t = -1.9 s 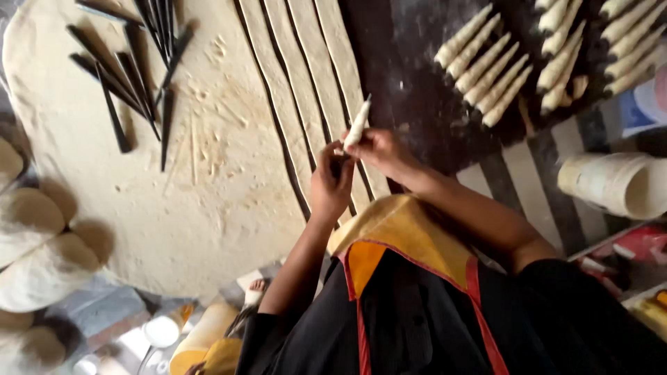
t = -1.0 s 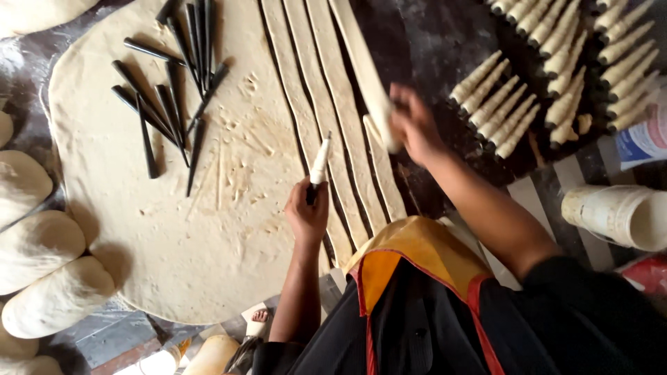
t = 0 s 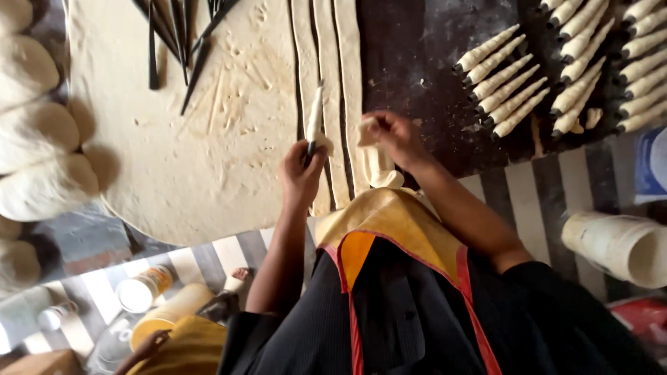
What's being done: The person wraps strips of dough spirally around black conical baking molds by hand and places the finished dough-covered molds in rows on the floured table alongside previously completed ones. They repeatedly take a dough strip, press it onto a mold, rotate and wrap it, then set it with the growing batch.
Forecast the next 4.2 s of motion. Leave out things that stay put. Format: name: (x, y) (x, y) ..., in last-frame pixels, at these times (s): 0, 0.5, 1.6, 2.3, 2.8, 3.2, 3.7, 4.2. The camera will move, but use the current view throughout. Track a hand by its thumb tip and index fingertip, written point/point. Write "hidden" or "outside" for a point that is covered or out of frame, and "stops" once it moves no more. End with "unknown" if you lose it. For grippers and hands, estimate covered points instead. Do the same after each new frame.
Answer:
dough-wrapped black cone mold: (315, 120) (345, 129) (347, 133) (343, 128) (350, 131) (356, 137) (356, 137) (350, 128)
long dough strip: (375, 156) (366, 163) (362, 167) (359, 168) (359, 167) (360, 166) (363, 169) (363, 171)
left hand: (322, 149)/(319, 148) (346, 162)/(338, 152) (342, 159)/(333, 150) (336, 154)/(330, 145) (336, 157)/(335, 143) (342, 167)/(335, 156) (329, 166)/(328, 166) (327, 166)/(326, 165)
right hand: (371, 126)/(364, 120) (352, 159)/(351, 146) (344, 178)/(339, 180) (348, 164)/(336, 158) (350, 161)/(341, 164) (362, 152)/(349, 151) (356, 161)/(345, 160) (349, 157)/(342, 155)

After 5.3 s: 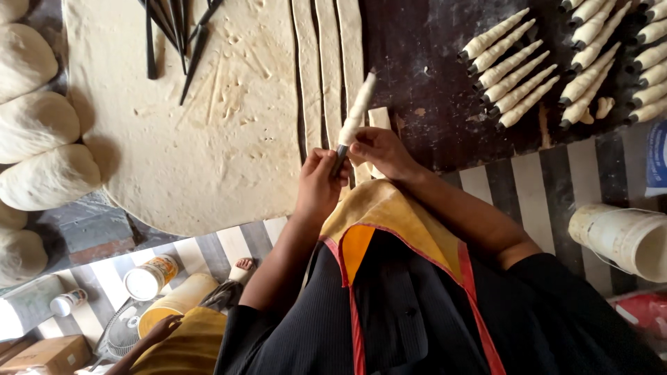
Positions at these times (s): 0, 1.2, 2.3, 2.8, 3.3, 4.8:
dough-wrapped black cone mold: (355, 118) (368, 124) (368, 117) (365, 113) (368, 121) (367, 91)
left hand: (330, 152)/(332, 156) (338, 158)/(334, 155) (337, 155)/(331, 153) (331, 150)/(334, 150) (339, 154)/(331, 156) (361, 108)/(346, 95)
right hand: (352, 148)/(344, 145) (353, 150)/(340, 138) (350, 151)/(345, 146) (353, 150)/(347, 141) (355, 154)/(348, 149) (351, 130)/(342, 125)

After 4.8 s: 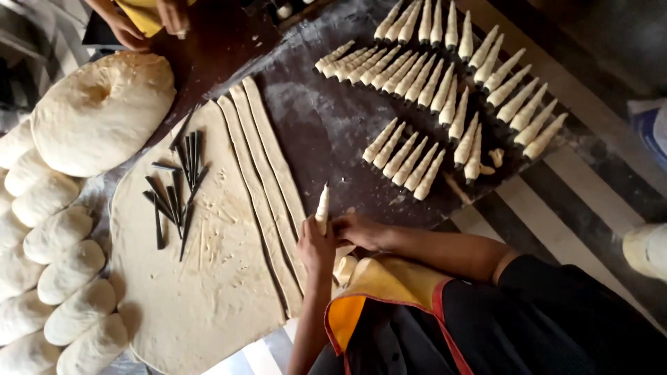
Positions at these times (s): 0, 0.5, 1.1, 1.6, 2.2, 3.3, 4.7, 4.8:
dough-wrapped black cone mold: (322, 208) (345, 194) (375, 151) (338, 152) stops
long dough strip: (345, 266) (351, 255) (354, 271) (333, 257) (340, 250) (343, 248) (328, 251) (330, 254)
black conical mold: (185, 231) (185, 231) (185, 231) (185, 231) (185, 231) (220, 267) (285, 263) (293, 262)
left hand: (328, 219)/(314, 213) (348, 214)/(334, 202) (370, 169)/(367, 159) (286, 275)/(282, 272) (239, 264)/(239, 263) (254, 281)/(257, 281) (295, 271)/(294, 258) (298, 274)/(310, 272)
right hand: (331, 236)/(323, 234) (349, 223)/(345, 224) (380, 227)/(376, 223) (352, 239)/(346, 230) (350, 216)/(345, 210) (331, 214)/(335, 209) (319, 230)/(313, 228) (317, 231)/(311, 229)

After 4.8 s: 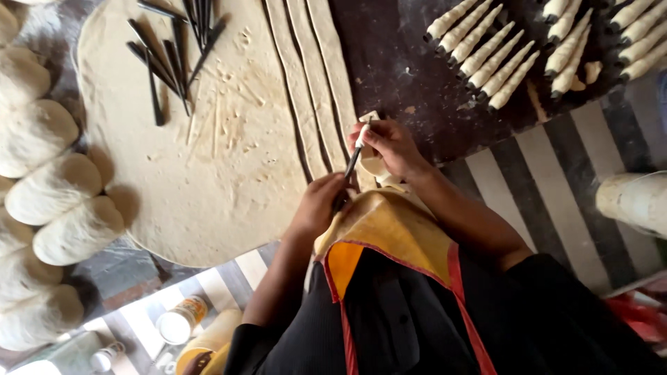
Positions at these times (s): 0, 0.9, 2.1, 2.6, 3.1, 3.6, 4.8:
long dough strip: (374, 161) (354, 163) (351, 164) (346, 164) (341, 158) (344, 170) (349, 174)
black conical mold: (353, 160) (353, 166) (348, 166) (347, 163) (357, 147) (349, 144) (364, 140)
left hand: (340, 178)/(352, 178) (352, 194)/(355, 186) (342, 191)/(336, 178) (343, 186)/(337, 171) (343, 181)/(336, 177) (327, 180)/(325, 174) (334, 175)/(334, 174)
right hand: (366, 132)/(356, 130) (358, 144)/(355, 149) (360, 137)/(347, 138) (354, 143)/(340, 137) (357, 148)/(344, 142) (350, 148)/(340, 140) (355, 158)/(347, 146)

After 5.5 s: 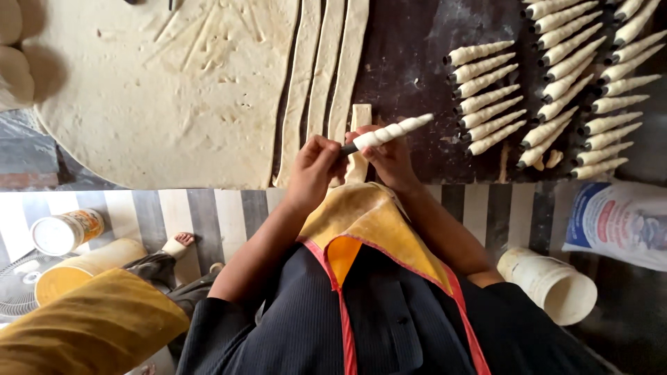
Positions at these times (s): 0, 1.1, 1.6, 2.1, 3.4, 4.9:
long dough strip: (357, 161) (357, 163) (358, 164) (358, 162) (358, 168) (381, 165)
black conical mold: (386, 134) (395, 133) (396, 129) (391, 130) (369, 120) (487, 46)
left hand: (332, 144)/(334, 149) (344, 146)/(343, 142) (345, 147)/(339, 142) (339, 149)/(335, 146) (348, 134)/(343, 123) (456, 59)/(459, 45)
right hand: (365, 148)/(360, 129) (359, 147)/(356, 132) (360, 146)/(355, 134) (359, 148)/(352, 136) (342, 149)/(340, 143) (442, 121)/(435, 117)

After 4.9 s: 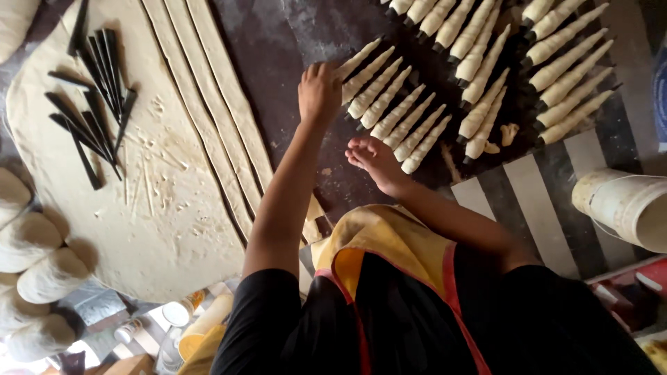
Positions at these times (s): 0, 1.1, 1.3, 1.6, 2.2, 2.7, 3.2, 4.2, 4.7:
long dough strip: (313, 219) (314, 176) (309, 190) (306, 188) (288, 176) (306, 189) (301, 193) (298, 190) (308, 201)
black conical mold: (354, 61) (361, 28) stops
black conical mold: (100, 140) (100, 140) (106, 134) (86, 143) (279, 216) (296, 191) (298, 191) (303, 199) (302, 184)
left hand: (340, 79)/(336, 64) (151, 169)/(138, 165) (121, 157)/(115, 155) (93, 166)/(94, 165) (274, 231)/(280, 214) (287, 205)/(288, 192) (300, 218)/(307, 202) (301, 222)/(308, 205) (293, 210)/(300, 198)
right hand: (356, 147)/(351, 142) (338, 132)/(325, 139) (327, 154)/(321, 154) (331, 152)/(323, 150) (301, 146)/(292, 145) (310, 171)/(301, 171) (304, 165)/(292, 157) (304, 172)/(294, 169) (302, 178)/(289, 164)

